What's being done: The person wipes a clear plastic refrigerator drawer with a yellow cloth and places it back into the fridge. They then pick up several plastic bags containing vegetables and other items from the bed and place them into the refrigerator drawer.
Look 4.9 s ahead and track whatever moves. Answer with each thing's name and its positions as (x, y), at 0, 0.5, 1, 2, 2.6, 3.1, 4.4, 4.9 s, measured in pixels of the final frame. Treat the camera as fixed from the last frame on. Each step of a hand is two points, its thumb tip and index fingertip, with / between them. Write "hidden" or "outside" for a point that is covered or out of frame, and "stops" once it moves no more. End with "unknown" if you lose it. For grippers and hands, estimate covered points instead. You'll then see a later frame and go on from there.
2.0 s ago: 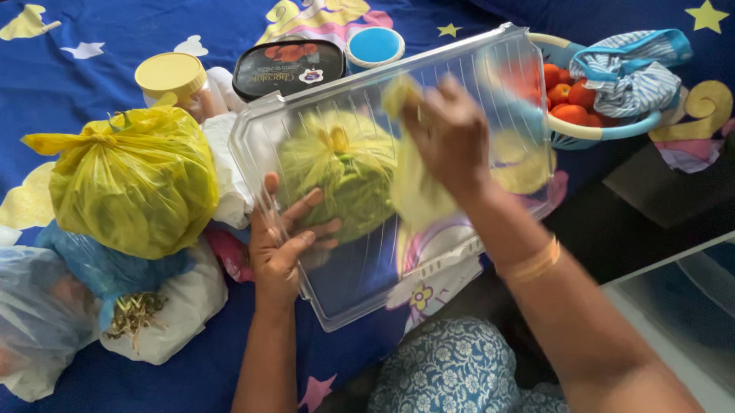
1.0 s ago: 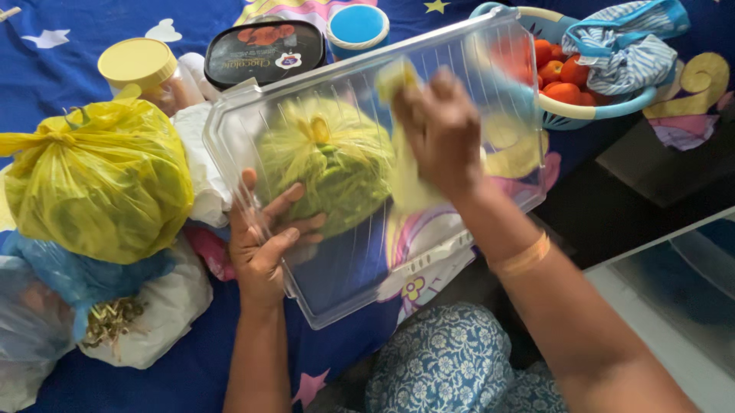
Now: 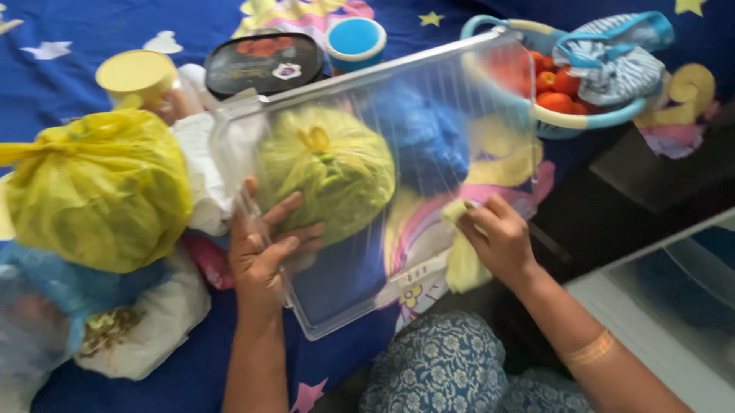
clear plastic refrigerator drawer cover: (385, 178) (398, 184) (398, 180) (406, 190) stops
yellow cloth: (463, 250) (383, 164) (385, 199) (380, 176) (365, 173) (371, 254) (359, 279) (312, 217)
left hand: (290, 242)/(248, 180) (298, 243)/(259, 182) (298, 243)/(263, 178) (303, 245)/(267, 180) (309, 246)/(273, 182) (306, 246)/(271, 180) (276, 231)/(268, 181) (252, 232)/(269, 183)
right hand: (457, 211)/(462, 199) (353, 122)/(357, 111) (363, 156)/(370, 147) (353, 134)/(355, 128) (342, 128)/(343, 117) (337, 233)/(337, 222) (315, 265)/(315, 254) (272, 179)/(274, 172)

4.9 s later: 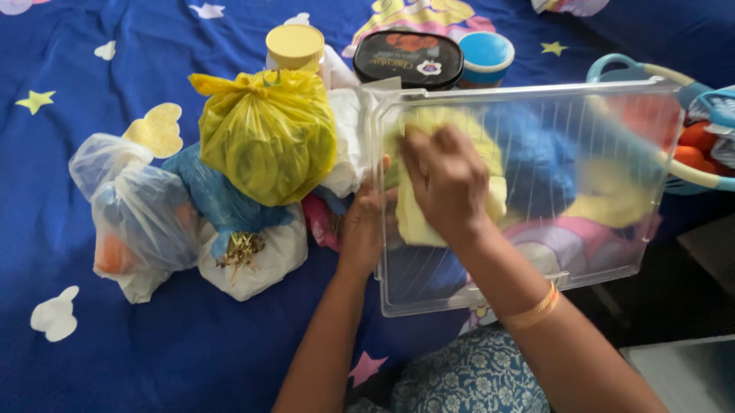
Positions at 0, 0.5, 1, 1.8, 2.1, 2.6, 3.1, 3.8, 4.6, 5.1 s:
clear plastic refrigerator drawer cover: (519, 193) (523, 198) (516, 205) (502, 205) (501, 203) (494, 202) (490, 198) (505, 204) (511, 203) (519, 202)
yellow cloth: (427, 195) (428, 198) (476, 177) (496, 168) (485, 160) (629, 199) (610, 252) (580, 190) (533, 171) (518, 174)
left hand: (367, 196)/(383, 159) (375, 194)/(384, 166) (402, 214)/(384, 164) (398, 218)/(380, 167) (395, 216)/(375, 165) (393, 213)/(374, 163) (391, 212)/(374, 160) (402, 217)/(385, 165) stops
right hand: (402, 153)/(406, 148) (400, 156)/(408, 157) (464, 124)/(469, 112) (470, 134)/(466, 125) (450, 135)/(449, 130) (681, 153)/(667, 142) (668, 223)/(662, 199) (612, 128)/(613, 134) (492, 128)/(504, 125) (491, 124)/(499, 115)

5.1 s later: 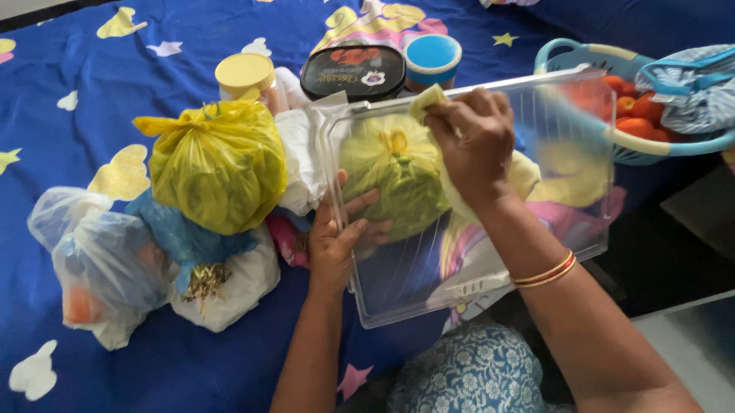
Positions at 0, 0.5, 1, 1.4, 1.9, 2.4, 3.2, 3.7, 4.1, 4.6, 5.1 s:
clear plastic refrigerator drawer cover: (473, 193) (469, 185) (471, 186) (456, 178) (467, 176) (462, 179) (458, 179) stops
yellow cloth: (465, 166) (431, 224) (432, 254) (404, 169) (428, 277) (468, 193) (483, 254) (489, 248) (491, 233) (484, 227) (497, 233)
left hand: (362, 223)/(339, 173) (350, 215)/(335, 170) (337, 214)/(338, 171) (315, 209)/(328, 167) (347, 201)/(328, 162) (342, 202)/(324, 166) (343, 203)/(325, 164) (343, 203)/(326, 164) stops
right hand: (432, 121)/(437, 112) (391, 217)/(390, 217) (371, 260)/(372, 259) (346, 153)/(341, 149) (378, 295)/(364, 287) (405, 177)/(406, 171) (436, 239)/(441, 237) (435, 229)/(439, 226) (438, 218)/(440, 215) (470, 181)/(474, 172) (471, 205)/(476, 200)

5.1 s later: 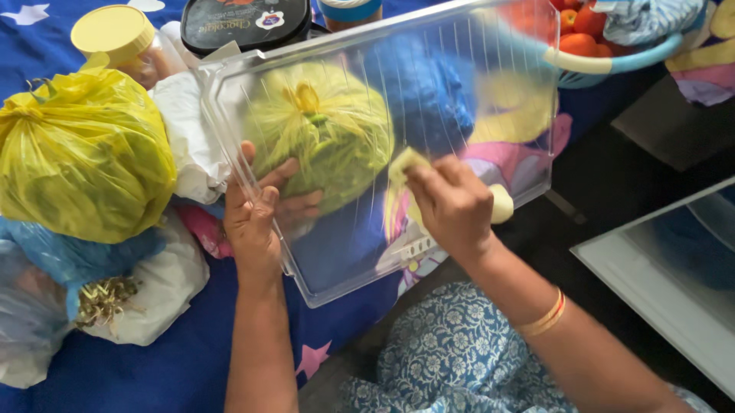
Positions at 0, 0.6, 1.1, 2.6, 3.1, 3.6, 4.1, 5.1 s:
clear plastic refrigerator drawer cover: (390, 146) (392, 148) (392, 149) (391, 152) (389, 147) (391, 144) (393, 149) (408, 155)
yellow cloth: (442, 197) (422, 182) (423, 209) (425, 134) (410, 205) (405, 212) (411, 101) (365, 179)
left hand: (272, 189)/(245, 148) (275, 190)/(250, 148) (276, 190)/(249, 148) (278, 192)/(251, 148) (277, 193)/(248, 148) (278, 193)/(251, 149) (277, 192)/(253, 149) (277, 191)/(261, 149)
right hand: (411, 170)/(416, 164) (415, 133)/(429, 125) (412, 169)/(428, 167) (407, 63)/(423, 57) (410, 155)/(425, 155) (403, 171)/(418, 174) (428, 38)/(436, 26) (355, 170)/(354, 151)

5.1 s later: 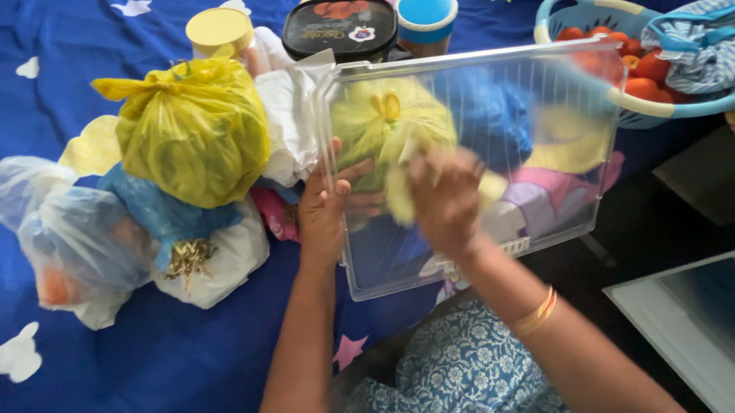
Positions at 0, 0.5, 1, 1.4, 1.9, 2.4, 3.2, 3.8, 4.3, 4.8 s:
clear plastic refrigerator drawer cover: (469, 164) (478, 161) (471, 162) (473, 163) (470, 164) (473, 166) (478, 174) (476, 171) (480, 175) (467, 104)
yellow cloth: (425, 181) (375, 93) (414, 199) (411, 183) (404, 169) (415, 173) (402, 158) (417, 260) (421, 215) (565, 99)
left hand: (345, 181)/(333, 143) (319, 184)/(338, 143) (346, 180)/(335, 141) (347, 182)/(337, 143) (348, 183)/(339, 144) (349, 182)/(342, 147) (328, 188)/(345, 150) (358, 193)/(342, 151) (364, 194)/(343, 153) (328, 207)/(282, 152)
right hand: (416, 172)/(419, 154) (366, 127)/(363, 102) (413, 197)/(414, 187) (370, 159)/(393, 131) (363, 141)/(371, 137) (366, 170)/(369, 167) (377, 171)/(366, 143) (394, 302)/(364, 295) (394, 213)/(374, 207) (557, 107)/(588, 78)

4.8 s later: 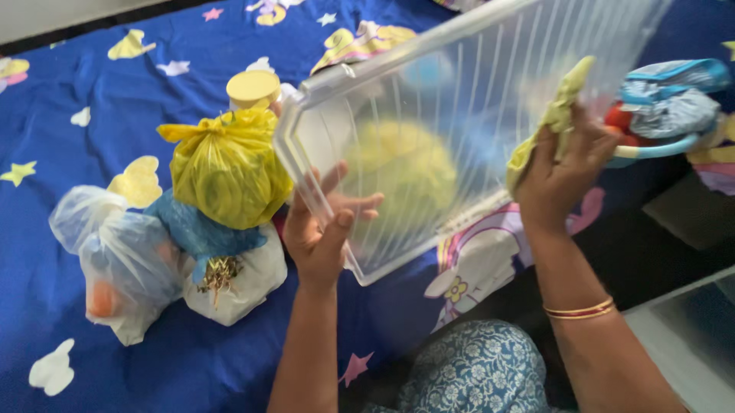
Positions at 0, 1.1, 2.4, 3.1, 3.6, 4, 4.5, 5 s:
clear plastic refrigerator drawer cover: (465, 128) (462, 129) (431, 138) (432, 140) (429, 134) (426, 137) (419, 138) (418, 140)
yellow cloth: (551, 124) (529, 151) (453, 125) (499, 119) (518, 67) (548, 169) (528, 55) (574, 78)
left hand: (347, 216)/(310, 170) (352, 204)/(326, 150) (352, 206)/(321, 156) stops
right hand: (545, 131)/(570, 106) (523, 158)/(534, 151) (452, 145)/(454, 116) (500, 137)/(501, 109) (520, 95)/(524, 61) (545, 172)/(542, 155) (537, 82)/(537, 52) (579, 88)/(585, 58)

